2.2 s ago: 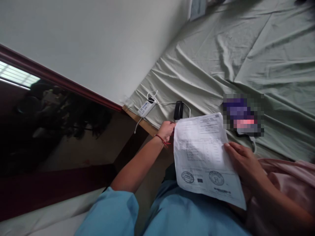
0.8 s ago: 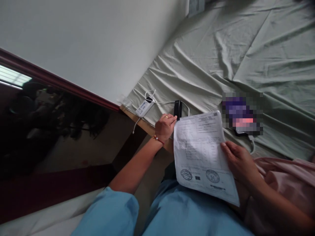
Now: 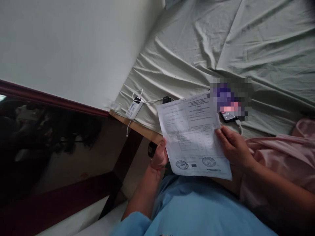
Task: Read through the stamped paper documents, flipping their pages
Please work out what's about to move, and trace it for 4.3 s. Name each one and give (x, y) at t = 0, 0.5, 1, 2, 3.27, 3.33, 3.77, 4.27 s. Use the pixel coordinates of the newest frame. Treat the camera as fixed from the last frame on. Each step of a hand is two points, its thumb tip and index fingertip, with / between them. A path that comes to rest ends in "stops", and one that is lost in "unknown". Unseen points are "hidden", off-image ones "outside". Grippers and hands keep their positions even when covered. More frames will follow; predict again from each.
stamped white paper documents: (193, 136) (194, 138) (195, 140) (193, 134) (181, 127) stops
left hand: (165, 137)/(175, 135) (172, 141)/(176, 136) (171, 142)/(178, 140) (165, 135)/(169, 130) (160, 131)/(163, 133) stops
right hand: (215, 130)/(214, 138) (215, 129)/(210, 131) (218, 128)/(212, 128) (214, 133)/(211, 134) (211, 135)/(212, 138) (211, 136)/(212, 139) (212, 135)/(212, 131) (211, 136)/(211, 131)

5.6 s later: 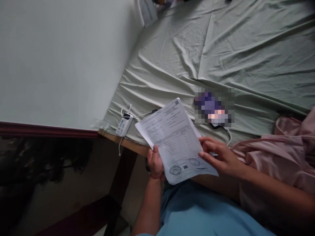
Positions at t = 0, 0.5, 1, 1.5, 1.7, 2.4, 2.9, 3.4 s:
stamped white paper documents: (175, 140) (177, 146) (176, 142) (173, 143) (175, 145) (184, 146) (181, 145) (181, 142)
right hand: (200, 153)/(205, 158) (203, 210)/(196, 206) (198, 151)/(201, 156) (202, 146)/(203, 137) (202, 145)/(200, 136) (204, 143)/(201, 144) (204, 144)/(207, 146) (205, 141)/(207, 142)

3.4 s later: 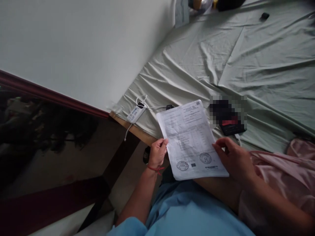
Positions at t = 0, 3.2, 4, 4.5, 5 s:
stamped white paper documents: (190, 140) (173, 148) (172, 155) (172, 159) (167, 167)
right hand: (215, 145)/(216, 146) (186, 166)/(187, 172) (212, 141)/(211, 138) (215, 143)/(217, 133) (202, 151)/(195, 142)

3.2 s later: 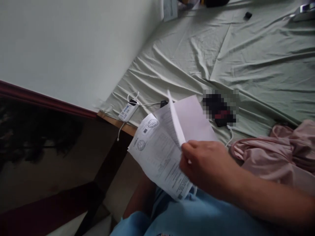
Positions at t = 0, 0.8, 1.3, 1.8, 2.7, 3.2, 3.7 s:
stamped white paper documents: (172, 141) (172, 147) (172, 151) (169, 158) (195, 148) (199, 154) (200, 157)
right hand: (187, 156)/(188, 162) (208, 131)/(207, 129) (212, 132)/(212, 124) (200, 140)/(192, 134) (205, 133)/(201, 131) (180, 122)/(176, 124) (173, 124)/(176, 128)

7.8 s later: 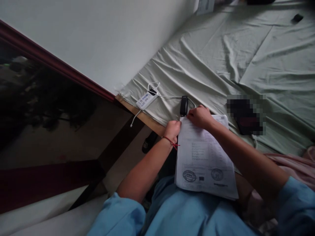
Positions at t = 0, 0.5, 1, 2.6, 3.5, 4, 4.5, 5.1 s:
stamped white paper documents: (205, 155) (204, 153) (203, 153) (210, 131) (208, 129) (201, 130) stops
left hand: (183, 122)/(182, 127) (182, 122)/(181, 128) (181, 122)/(181, 128) (174, 118)/(182, 118) (190, 137)/(191, 135) (181, 135)/(182, 140) (177, 133)/(179, 137) (182, 132)/(182, 134)
right hand: (188, 115)/(189, 118) (190, 113)/(190, 116) (191, 111)/(182, 110) (231, 139)/(224, 137) (237, 137)/(234, 144) (228, 141)/(228, 144) (226, 143)/(230, 151) (226, 144)/(228, 149)

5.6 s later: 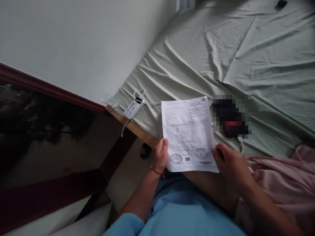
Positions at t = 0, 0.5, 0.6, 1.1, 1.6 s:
stamped white paper documents: (188, 135) (188, 135) (188, 134) (188, 135) (182, 133)

